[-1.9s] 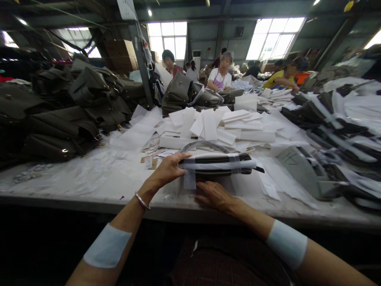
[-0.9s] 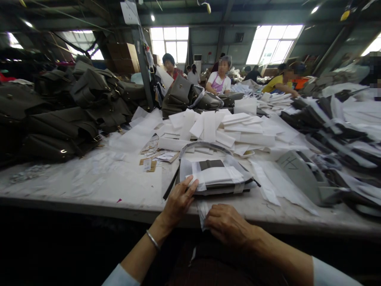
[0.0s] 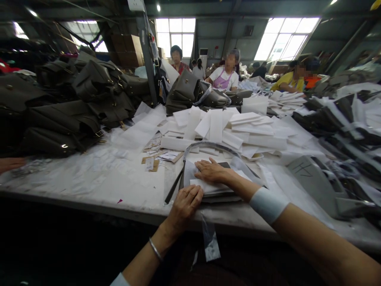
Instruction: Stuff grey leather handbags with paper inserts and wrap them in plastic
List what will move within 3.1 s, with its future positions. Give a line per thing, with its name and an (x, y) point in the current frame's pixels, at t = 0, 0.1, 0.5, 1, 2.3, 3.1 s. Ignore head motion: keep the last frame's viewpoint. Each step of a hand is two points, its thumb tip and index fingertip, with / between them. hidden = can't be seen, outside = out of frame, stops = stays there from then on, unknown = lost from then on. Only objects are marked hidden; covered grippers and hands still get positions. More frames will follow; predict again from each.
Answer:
clear tape strip: (210, 238) (210, 238) (210, 238) (210, 238) (207, 211) (201, 187)
right hand: (194, 176)/(194, 166) (194, 176)/(194, 165) (200, 187)/(197, 183) (218, 220)/(211, 221) (212, 204)/(204, 208) (202, 185)/(204, 187)

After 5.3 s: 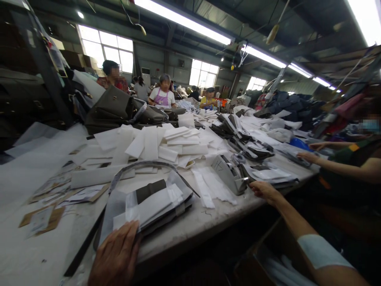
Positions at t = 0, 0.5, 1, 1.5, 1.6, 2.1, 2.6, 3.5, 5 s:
grey leather handbag with white padding: (149, 207) (151, 205) (151, 211) (150, 211) (150, 210) (154, 206) (156, 219) (159, 223) (155, 227)
short piece of clear tape: hidden hidden (109, 221) (124, 220) (124, 219) (133, 243) stops
left hand: (136, 239)/(141, 222) (130, 241)/(138, 223) (128, 244)/(137, 223) (123, 245)/(137, 222) (124, 244)/(137, 222) (128, 241)/(138, 222) (143, 239)/(140, 230) (130, 273)/(128, 244) (66, 213)/(72, 214)

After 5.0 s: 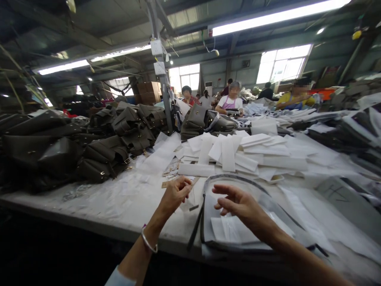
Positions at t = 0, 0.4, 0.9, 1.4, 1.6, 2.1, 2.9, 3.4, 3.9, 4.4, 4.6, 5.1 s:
brown and white hang tags on a string: (190, 196) (203, 220) (230, 206) (231, 205) (228, 200) (210, 188) (209, 179) (204, 179) (203, 181) (203, 179) (200, 178) (194, 179)
left hand: (191, 185)/(192, 187) (211, 199)/(208, 204) (201, 186)/(203, 186) (211, 185)/(213, 186) (208, 186)/(209, 185) (202, 180)/(202, 184) (198, 173)/(201, 176) (198, 173)/(201, 174) (204, 179)/(206, 177) (200, 176)/(201, 180) (199, 175)/(199, 180) (191, 170)/(191, 175)
right hand: (217, 200)/(213, 188) (211, 197)/(214, 207) (223, 176)/(229, 186) (213, 193)/(213, 193) (209, 191)/(208, 191) (215, 190)/(209, 184) (210, 179)/(212, 179) (203, 172)/(202, 175) (201, 180)/(203, 178) (202, 176)/(201, 177) (202, 179)/(201, 179) (201, 187)/(200, 186)

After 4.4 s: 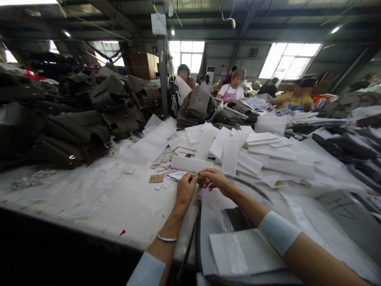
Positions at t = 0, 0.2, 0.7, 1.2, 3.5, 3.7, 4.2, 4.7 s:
brown and white hang tags on a string: (200, 180) (197, 178) (190, 178) (193, 193) hidden hidden hidden (185, 195)
coiled grey shoulder strap: hidden hidden hidden hidden (195, 162) (214, 169) (222, 193) (215, 195)
long white foam insert: (192, 164) (192, 164) (192, 164) (192, 164) (192, 164) (192, 164) (199, 193) (174, 173)
left hand: (197, 176)/(198, 180) (196, 175)/(196, 180) (188, 169)/(186, 174) (199, 180)/(195, 186) (194, 155)/(194, 160) (215, 168)/(215, 167) (185, 195)/(194, 184) (195, 176)/(195, 171)
right hand: (199, 176)/(198, 177) (199, 179)/(198, 180) (197, 189)/(195, 187) (199, 197)/(198, 196) (224, 162)/(224, 151) (213, 175)/(212, 159) (224, 189)/(219, 177) (218, 190)/(213, 183)

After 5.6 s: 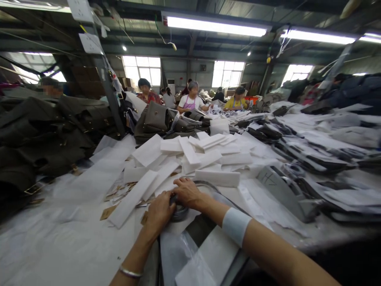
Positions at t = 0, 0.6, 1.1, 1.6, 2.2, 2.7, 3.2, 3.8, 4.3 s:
grey leather handbag with white padding: (202, 250) (202, 250) (202, 250) (202, 250) (202, 250) (202, 250) (211, 246) stops
coiled grey shoulder strap: (177, 209) (182, 210) (182, 210) (182, 210) (175, 206) (175, 206) (169, 211) stops
right hand: (175, 197)/(173, 195) (167, 189)/(166, 193) (152, 205)/(150, 201) unknown

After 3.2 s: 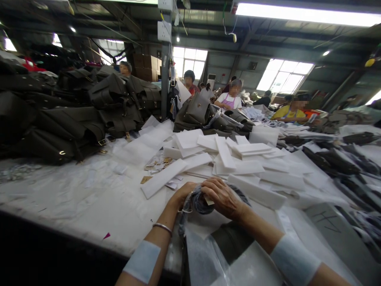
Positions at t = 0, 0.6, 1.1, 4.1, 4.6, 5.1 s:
coiled grey shoulder strap: (202, 201) (202, 202) (202, 203) (204, 196) (206, 192) (208, 189)
right hand: (207, 193)/(201, 193) (202, 186)/(201, 186) (201, 189)/(206, 188) unknown

